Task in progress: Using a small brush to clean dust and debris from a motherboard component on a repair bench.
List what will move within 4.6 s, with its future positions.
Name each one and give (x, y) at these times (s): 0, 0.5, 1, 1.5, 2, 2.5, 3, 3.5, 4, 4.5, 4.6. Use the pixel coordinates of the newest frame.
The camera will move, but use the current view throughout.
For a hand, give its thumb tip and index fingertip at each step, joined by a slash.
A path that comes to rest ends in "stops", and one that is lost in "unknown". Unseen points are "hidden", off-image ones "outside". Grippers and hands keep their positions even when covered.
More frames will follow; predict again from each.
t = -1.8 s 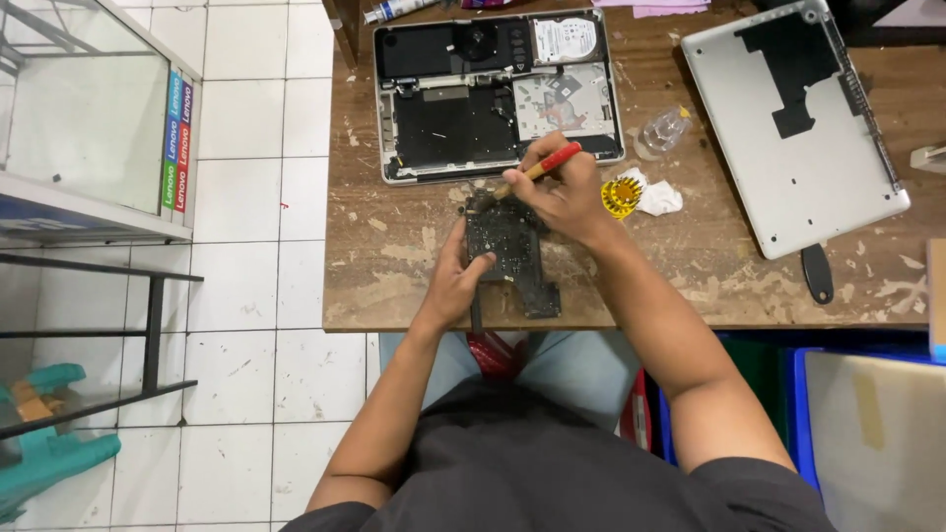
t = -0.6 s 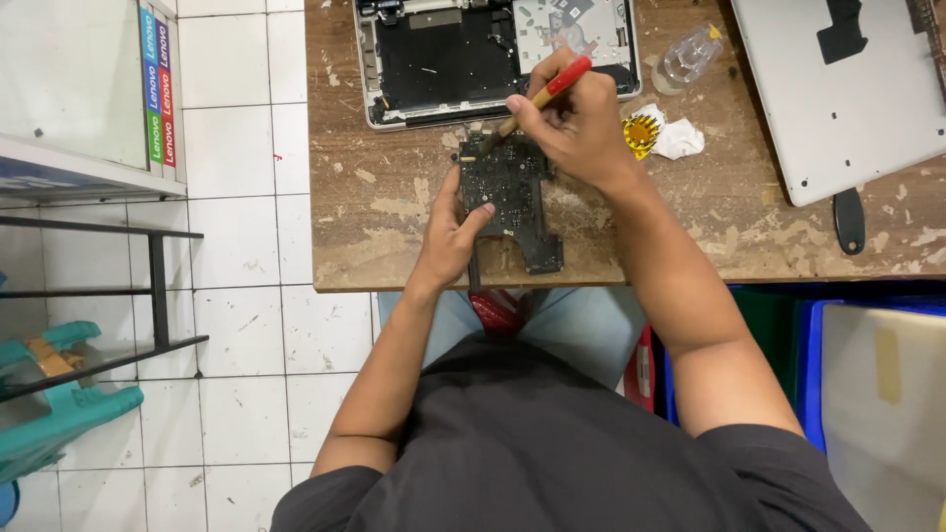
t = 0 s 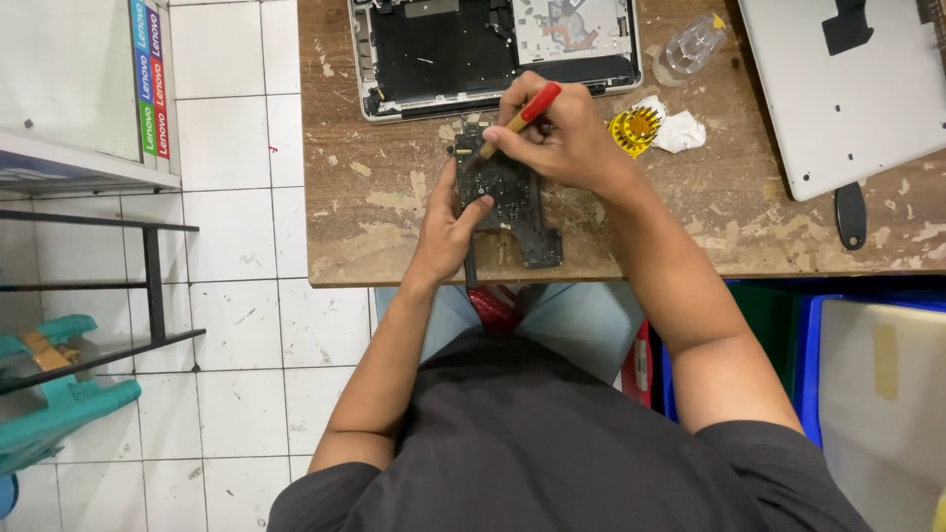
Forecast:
small brush with red-tipped wooden handle: (511, 129) (516, 115) (526, 103) (553, 80) (582, 64) (575, 72) (570, 77) (575, 69) (570, 73) (553, 84) (558, 77)
left hand: (492, 194)/(488, 158) (492, 194)/(485, 155) (494, 195)/(482, 150) (491, 198)/(455, 155) stops
right hand: (484, 135)/(503, 128) (491, 112)/(511, 107) (500, 97)/(522, 99) (530, 71)/(546, 80) (565, 63)/(578, 68) (560, 71)/(572, 80) (556, 72)/(569, 89) (568, 65)/(581, 80) (543, 58)/(562, 79) (522, 85)/(535, 90) (530, 69)/(550, 84)

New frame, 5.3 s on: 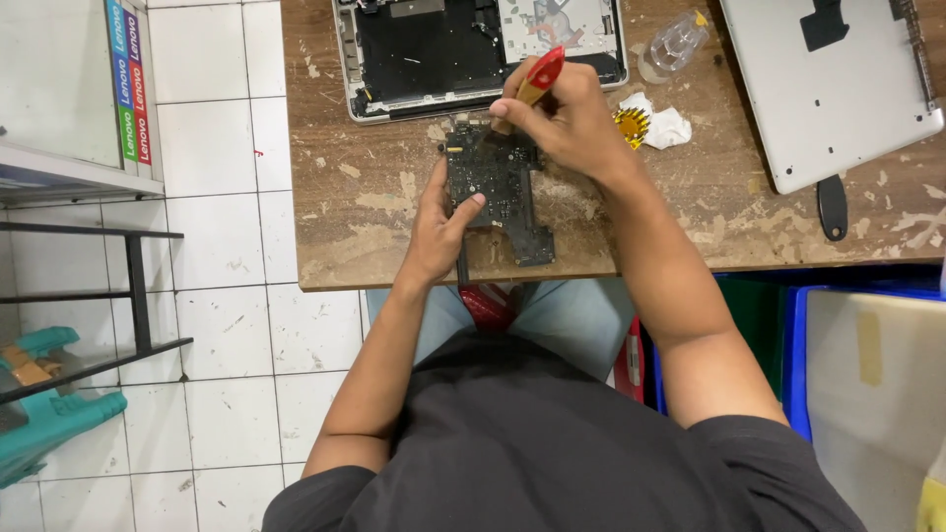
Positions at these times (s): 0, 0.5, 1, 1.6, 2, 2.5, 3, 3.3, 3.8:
small brush with red-tipped wooden handle: (526, 95) (519, 95) (519, 100) (509, 135) (508, 134) (516, 126) (521, 95) (516, 133) (528, 99)
left hand: (482, 192)/(463, 145) (436, 180)/(441, 155) (435, 179)/(445, 152) (438, 178)/(449, 148) (439, 175)/(468, 140) (440, 181)/(450, 157) (446, 185)/(452, 158) (445, 183)/(453, 155) (453, 179)/(440, 155)
right hand: (493, 105)/(499, 105) (495, 97)/(496, 102) (494, 103)/(498, 96) (484, 153)/(483, 151) (483, 151)/(488, 149) (489, 142)/(495, 144) (497, 98)/(501, 100) (488, 143)/(492, 147) (497, 100)/(506, 108)

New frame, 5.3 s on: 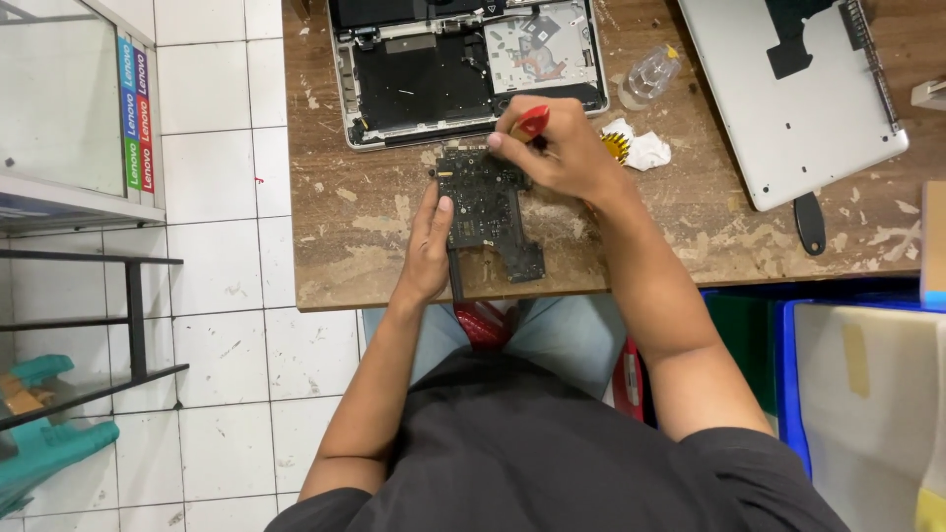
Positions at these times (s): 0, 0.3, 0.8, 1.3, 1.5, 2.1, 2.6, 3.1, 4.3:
small brush with red-tipped wooden handle: (519, 134) (511, 141) (525, 117) (514, 120) (513, 115) (507, 119) (500, 144) (522, 108) (519, 103)
left hand: (445, 202)/(434, 180) (443, 203)/(432, 182) (462, 216)/(423, 181) (459, 221)/(415, 191) (464, 223)/(435, 187) (465, 217)/(455, 173) (472, 212)/(464, 172) (461, 221)/(417, 188) (461, 219)/(417, 187)
right hand: (489, 139)/(503, 152) (483, 144)/(491, 155) (501, 108)/(508, 132) (489, 118)/(502, 137) (494, 112)/(502, 129) (485, 120)/(496, 132) (470, 153)/(491, 163) (493, 104)/(518, 120) (494, 99)/(514, 114)

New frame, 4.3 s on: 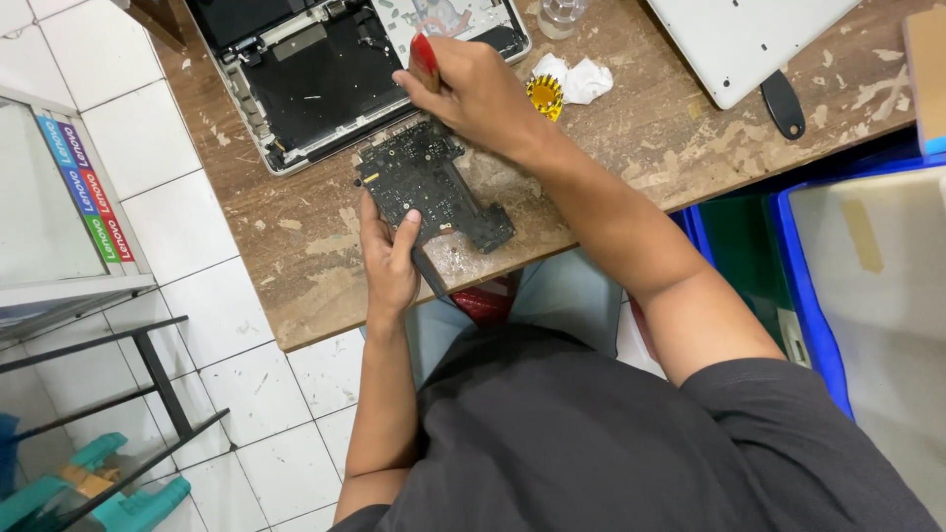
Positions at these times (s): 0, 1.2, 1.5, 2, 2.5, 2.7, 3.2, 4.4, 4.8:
small brush with red-tipped wooden handle: (427, 77) (432, 67) (435, 55) (427, 74) (423, 83) (424, 88) (423, 103) (441, 144) (442, 153)
left hand: (412, 214)/(362, 192) (413, 215)/(362, 195) (412, 215)/(363, 194) (412, 214)/(362, 192) (411, 212)/(365, 188) (412, 212)/(365, 187) (412, 214)/(365, 186) (411, 211)/(389, 175) (411, 209)/(386, 173)
right hand: (399, 81)/(426, 90) (403, 64)/(428, 83) (411, 53)/(429, 74) (395, 80)/(423, 95) (393, 88)/(423, 103) (390, 98)/(419, 107) (387, 117)/(409, 111) (395, 163)/(449, 151) (408, 184)/(456, 163)

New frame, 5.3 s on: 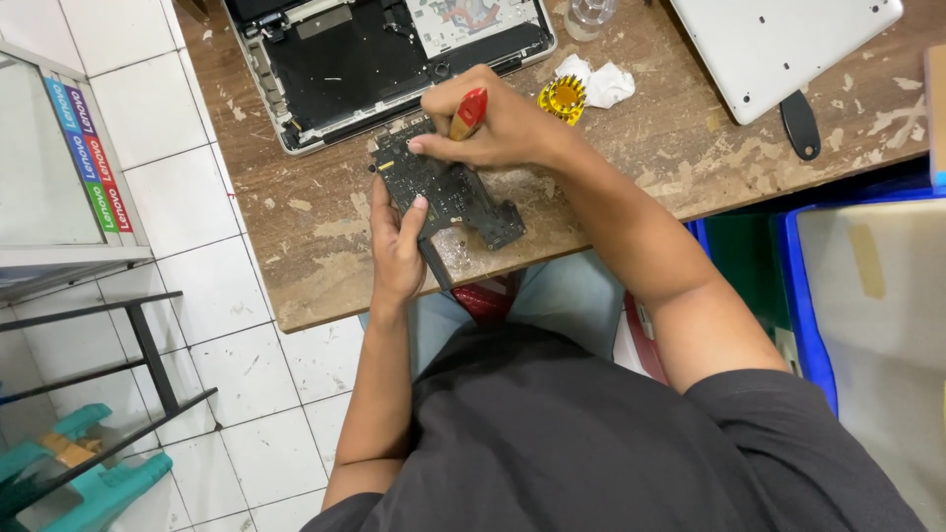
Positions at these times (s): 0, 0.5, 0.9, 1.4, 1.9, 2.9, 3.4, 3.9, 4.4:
small brush with red-tipped wooden handle: (463, 129) (462, 112) (462, 149) (462, 152) (448, 162) (446, 157) (445, 158) (460, 149) (462, 129)
left hand: (419, 197)/(403, 161) (391, 197)/(379, 176) (385, 196)/(380, 174) (381, 198)/(379, 174) (376, 198)/(377, 175) (374, 192)/(393, 160) (375, 191)/(400, 159) (408, 214)/(378, 175) (412, 213)/(404, 160)
right hand: (410, 149)/(460, 142) (404, 127)/(450, 127) (420, 194)/(457, 183) (419, 195)/(458, 184) (394, 199)/(442, 185) (388, 175)/(440, 172) (388, 173)/(442, 172) (408, 164)/(456, 169) (409, 135)/(455, 146)

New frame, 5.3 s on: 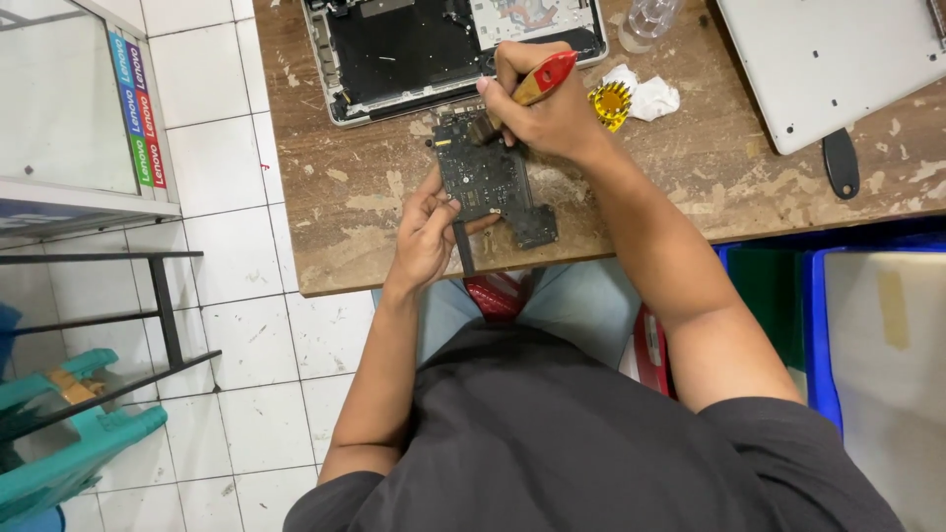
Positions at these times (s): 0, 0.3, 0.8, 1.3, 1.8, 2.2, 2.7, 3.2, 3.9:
small brush with red-tipped wooden handle: (520, 96) (521, 97) (516, 106) (519, 94) (507, 114) (510, 124) (518, 113) (521, 105) (530, 108)
left hand: (458, 200)/(454, 151) (454, 200)/(439, 161) (469, 185)/(461, 172) (465, 185)/(456, 161) (464, 188)/(449, 162) (461, 190)/(457, 179) (463, 194)/(450, 168) (458, 192)/(443, 168) (453, 192)/(451, 173)
right hand: (478, 83)/(510, 103) (476, 80)/(512, 105) (469, 98)/(502, 115) (472, 82)/(506, 99) (463, 93)/(509, 117) (470, 97)/(518, 124) (480, 82)/(517, 118) (478, 88)/(506, 109) (483, 87)/(514, 112)

